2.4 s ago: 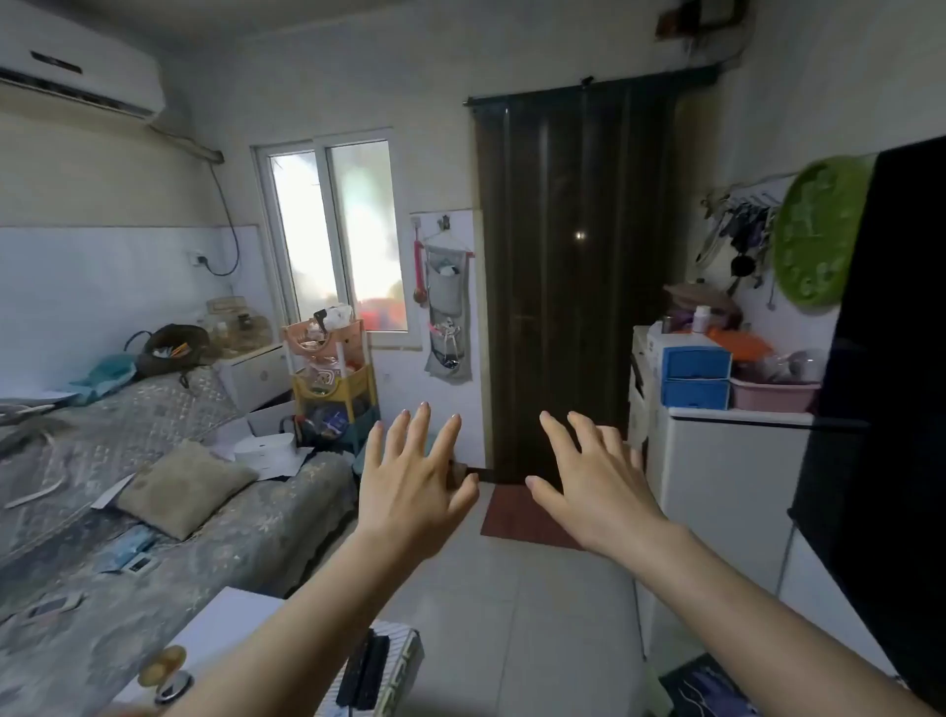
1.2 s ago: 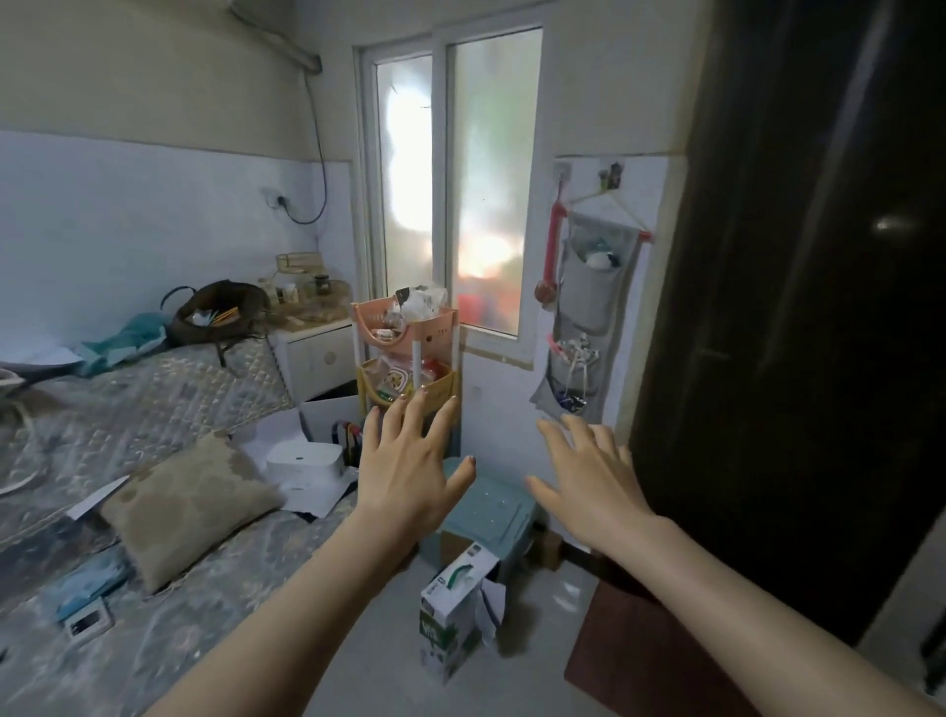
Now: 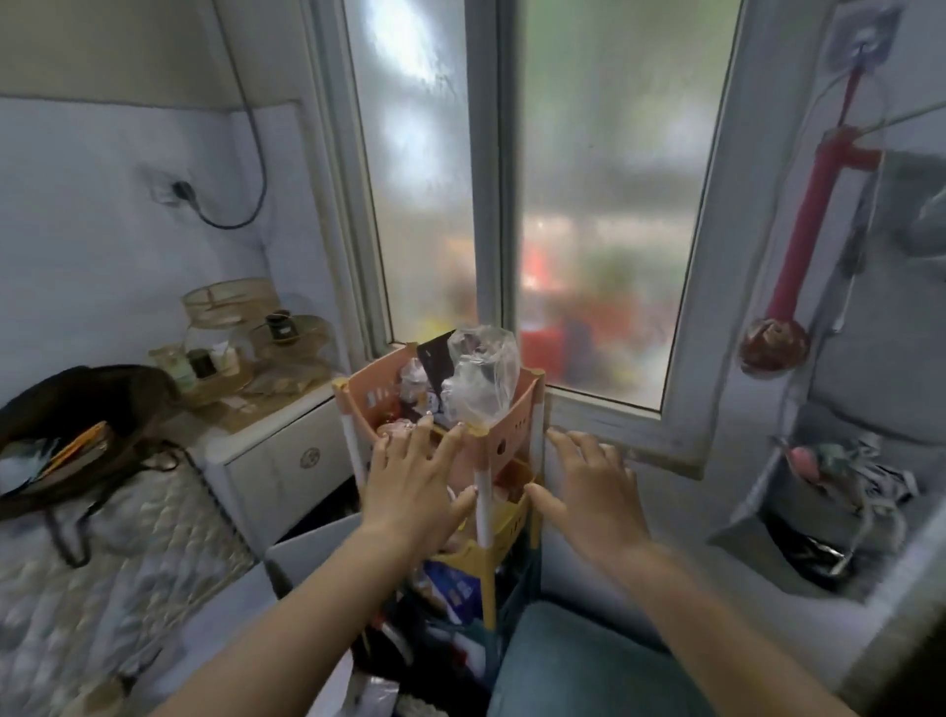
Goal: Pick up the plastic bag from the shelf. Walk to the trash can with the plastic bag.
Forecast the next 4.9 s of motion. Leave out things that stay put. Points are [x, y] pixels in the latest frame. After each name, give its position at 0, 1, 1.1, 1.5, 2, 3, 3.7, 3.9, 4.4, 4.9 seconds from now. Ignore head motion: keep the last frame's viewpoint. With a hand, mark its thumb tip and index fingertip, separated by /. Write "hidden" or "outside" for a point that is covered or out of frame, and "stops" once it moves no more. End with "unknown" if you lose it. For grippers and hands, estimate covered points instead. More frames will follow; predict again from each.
clear plastic bag: [480, 377] [470, 366] [464, 357] [491, 357] outside hidden hidden hidden hidden hidden
left hand: [477, 479]/[459, 414] [463, 356]/[455, 348] [451, 346]/[448, 339] [476, 325]/[473, 314] outside unknown
right hand: [527, 479]/[549, 424] [474, 356]/[477, 340] [471, 351]/[474, 340] [523, 336]/[516, 321] outside unknown

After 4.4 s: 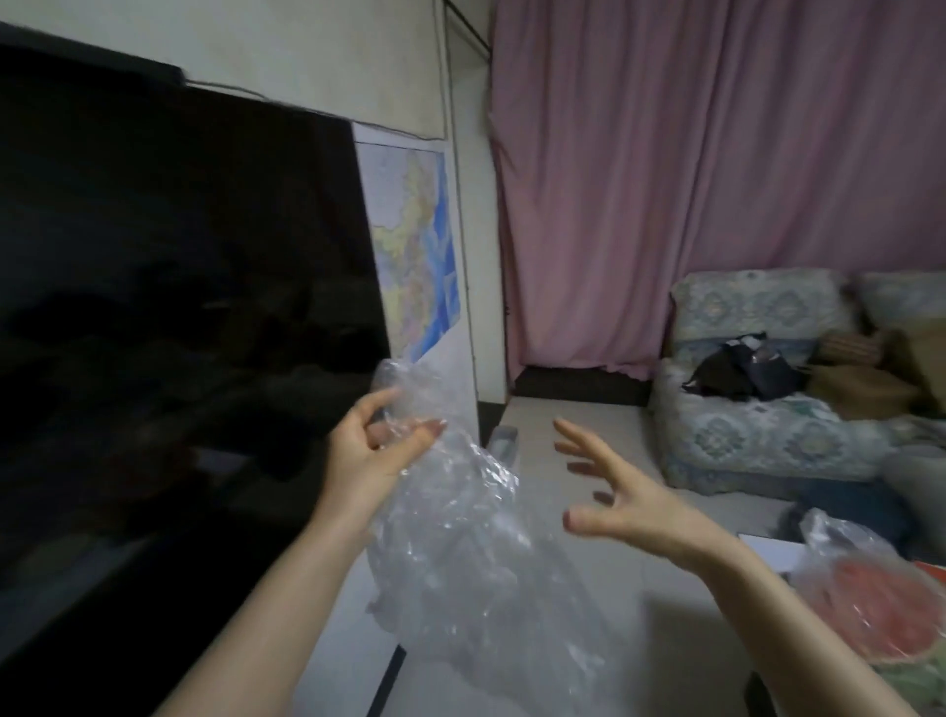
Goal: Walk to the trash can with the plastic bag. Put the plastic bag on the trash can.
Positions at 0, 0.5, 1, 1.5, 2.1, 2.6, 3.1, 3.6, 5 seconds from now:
clear plastic bag: [476, 547] [524, 373] [579, 314] [572, 296] [577, 272] [555, 275] [526, 294] [505, 319] [495, 421]
left hand: [448, 427]/[406, 390] [484, 317]/[469, 309] [538, 286]/[523, 277] [586, 258]/[584, 246] [559, 240]/[559, 250] [524, 258]/[513, 252] [509, 292]/[503, 291] [491, 320]/[487, 317] [483, 434]/[480, 430]
right hand: [556, 531]/[549, 421] [569, 423]/[584, 386] [623, 308]/[632, 305] [591, 273]/[598, 274] [581, 257]/[584, 253] [558, 262]/[557, 259] [520, 282]/[518, 276] [502, 316]/[499, 314] [486, 400]/[489, 403]

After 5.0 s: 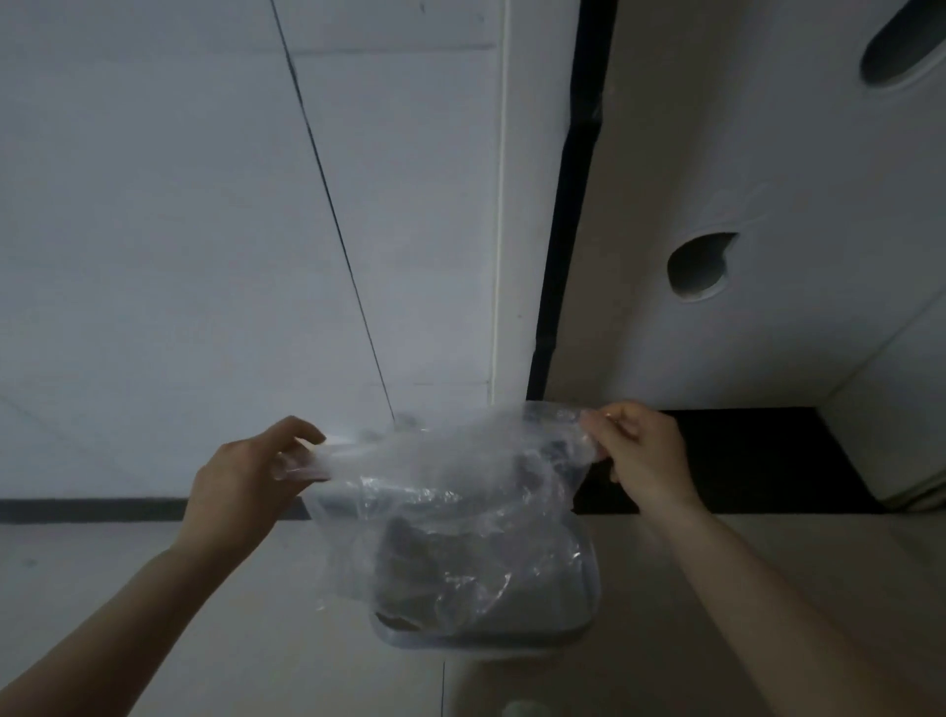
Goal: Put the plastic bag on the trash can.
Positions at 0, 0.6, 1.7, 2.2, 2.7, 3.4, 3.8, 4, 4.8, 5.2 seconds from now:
clear plastic bag: [451, 510] [451, 534] [463, 508] [491, 537] [480, 548] [477, 572] [474, 575] [475, 573] [486, 573] [487, 576]
left hand: [322, 478]/[317, 455] [457, 401]/[474, 353] [383, 536]/[370, 476] [408, 568]/[400, 502] [387, 500]/[369, 448] [379, 574]/[378, 547] [400, 562]/[382, 499] [388, 565]/[378, 540] [405, 516]/[395, 501] [395, 505]/[382, 510]
right hand: [584, 412]/[589, 434] [440, 497]/[477, 392] [562, 476]/[559, 461] [582, 530]/[585, 513] [576, 564]/[581, 485] [569, 582]/[581, 541] [566, 569]/[576, 507] [573, 581]/[582, 539] [552, 514]/[548, 506] [553, 507]/[559, 506]

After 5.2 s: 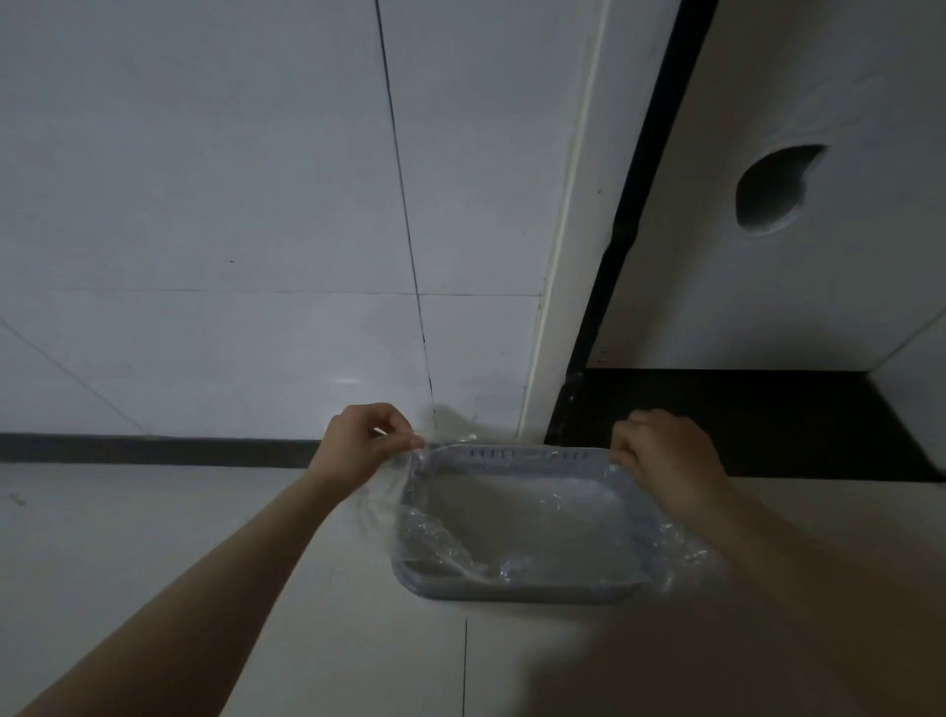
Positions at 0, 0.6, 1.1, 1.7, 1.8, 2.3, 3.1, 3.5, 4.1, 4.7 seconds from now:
clear plastic bag: [529, 520] [528, 498] [530, 515] [534, 522] [536, 521] [531, 523] [523, 528] [510, 533] [520, 530] [519, 534]
left hand: [424, 439]/[409, 443] [426, 421]/[414, 435] [399, 449]/[402, 458] [698, 586]/[676, 512] [649, 581]/[646, 540] [596, 623]/[600, 614] [364, 505]/[357, 521] [357, 530]/[370, 546] [373, 567]/[363, 581] [453, 590]/[452, 566]
right hand: [605, 448]/[611, 448] [614, 426]/[618, 435] [646, 450]/[639, 459] [691, 574]/[691, 532] [694, 573]/[698, 557] [674, 618]/[679, 615] [470, 649]/[492, 579] [458, 585]/[461, 592] [484, 613]/[484, 602] [545, 594]/[554, 585]

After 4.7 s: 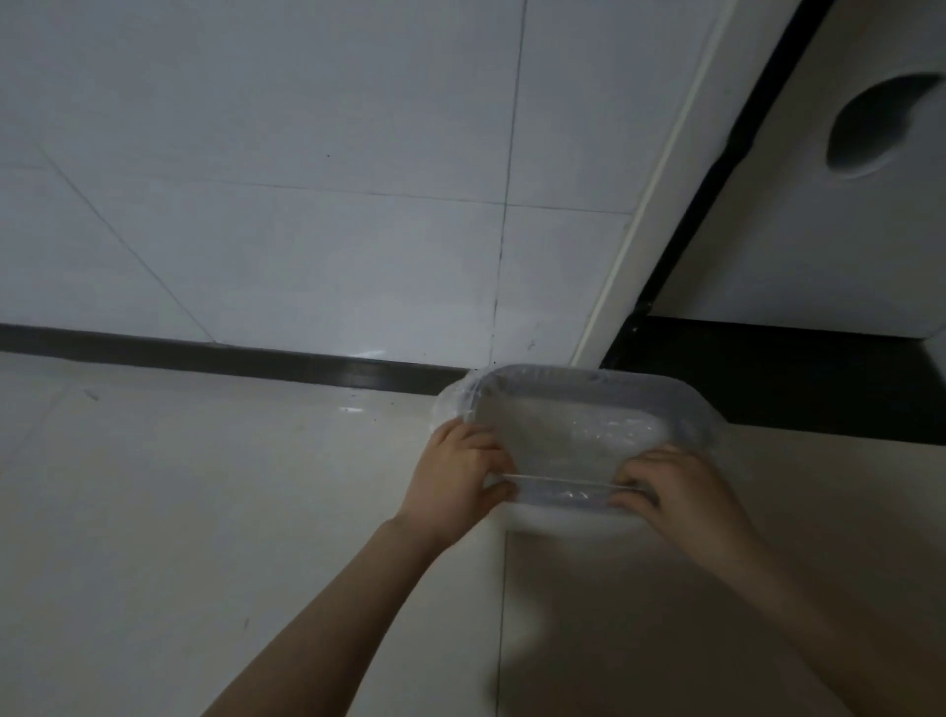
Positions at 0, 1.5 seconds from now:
left hand: [520, 487]/[516, 468] [504, 436]/[504, 365]
right hand: [607, 497]/[615, 490] [686, 427]/[674, 392]

